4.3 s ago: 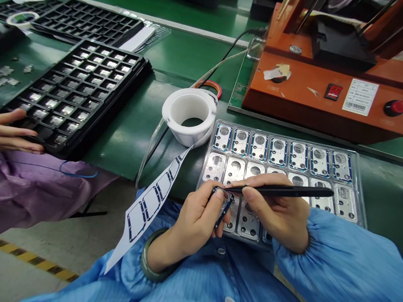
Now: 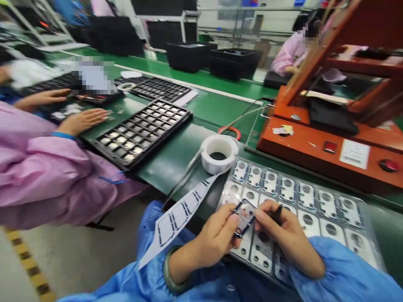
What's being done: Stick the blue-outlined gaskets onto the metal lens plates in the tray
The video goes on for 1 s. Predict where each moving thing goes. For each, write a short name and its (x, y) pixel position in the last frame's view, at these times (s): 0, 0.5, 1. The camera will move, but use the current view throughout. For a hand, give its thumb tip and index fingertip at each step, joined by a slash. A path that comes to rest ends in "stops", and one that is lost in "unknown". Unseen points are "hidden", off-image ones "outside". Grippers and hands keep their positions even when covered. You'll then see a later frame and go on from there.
black tweezers: (276, 213) (265, 228) (262, 225)
left hand: (240, 216)/(245, 220) (240, 214)/(247, 215) (243, 214)/(251, 214)
right hand: (256, 213)/(258, 224) (247, 228)/(249, 231) (247, 229)/(243, 220)

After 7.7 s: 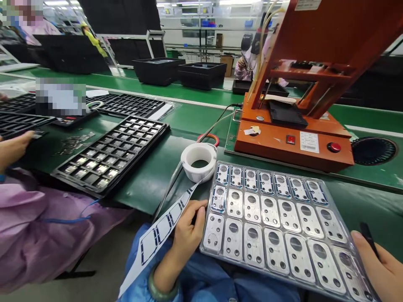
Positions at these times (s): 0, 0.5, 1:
black tweezers: (369, 239) (299, 267) outside
clear tray of lens plates: (277, 225) (263, 228) (263, 228)
white gasket backing strip: (159, 235) (159, 235) (168, 237)
left hand: (201, 210)/(207, 204) (164, 295)/(164, 291) (134, 257)/(151, 259)

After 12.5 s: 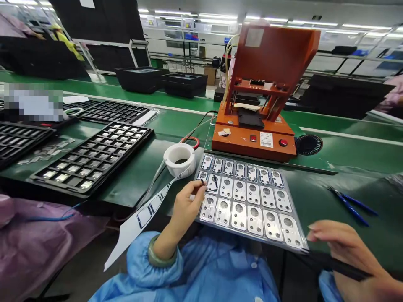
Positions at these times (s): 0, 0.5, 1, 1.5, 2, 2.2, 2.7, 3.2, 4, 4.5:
black tweezers: (334, 265) (257, 174) (253, 181) (247, 184) (252, 184) (249, 188) (235, 177) (233, 176) (227, 184) (227, 184)
blue-outlined gasket: (210, 184) (222, 178) (225, 178) (227, 180) (231, 176) (226, 180) (213, 178) (213, 181) (213, 184) (213, 184)
left hand: (203, 188)/(204, 186) (215, 180)/(217, 179) (219, 181)/(221, 180) (219, 181)/(222, 177) (214, 175)/(216, 173) (216, 180)/(216, 180) (206, 175)/(206, 180) (207, 178)/(206, 183) (207, 184)/(207, 187) (208, 184)/(208, 186)
right hand: (401, 281)/(310, 234) (243, 167)/(242, 171) (237, 176)/(236, 177) (234, 180)/(235, 185) (235, 180)/(237, 185) (230, 185)/(232, 191) (219, 178)/(220, 183) (217, 180)/(219, 185) (216, 186)/(218, 191) (216, 186)/(218, 192)

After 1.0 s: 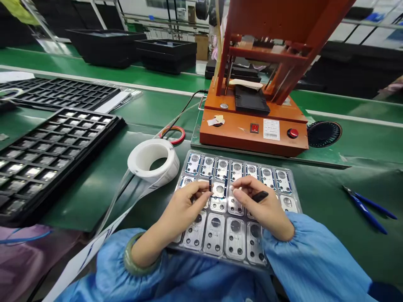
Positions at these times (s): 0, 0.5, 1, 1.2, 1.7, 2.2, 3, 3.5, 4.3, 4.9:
black tweezers: (257, 197) (248, 201) (256, 205) (253, 215) (231, 192) (229, 187) (221, 195) (221, 195) (221, 195) (221, 199)
blue-outlined gasket: (218, 190) (220, 193) (226, 190) (218, 200) (200, 193) stops
left hand: (209, 194)/(212, 191) (209, 194)/(214, 186) (201, 189)/(204, 183) (203, 199)/(204, 196) (189, 189)/(191, 194) (191, 192)/(190, 199) (193, 197)/(193, 200) (194, 196)/(194, 200) (194, 196)/(194, 199) (194, 199)/(194, 199)
right hand: (235, 190)/(233, 188) (230, 195)/(231, 201) (231, 197)/(234, 204) (224, 209)/(227, 216) (207, 195)/(209, 201) (206, 195)/(209, 200) (205, 199)/(208, 205) stops

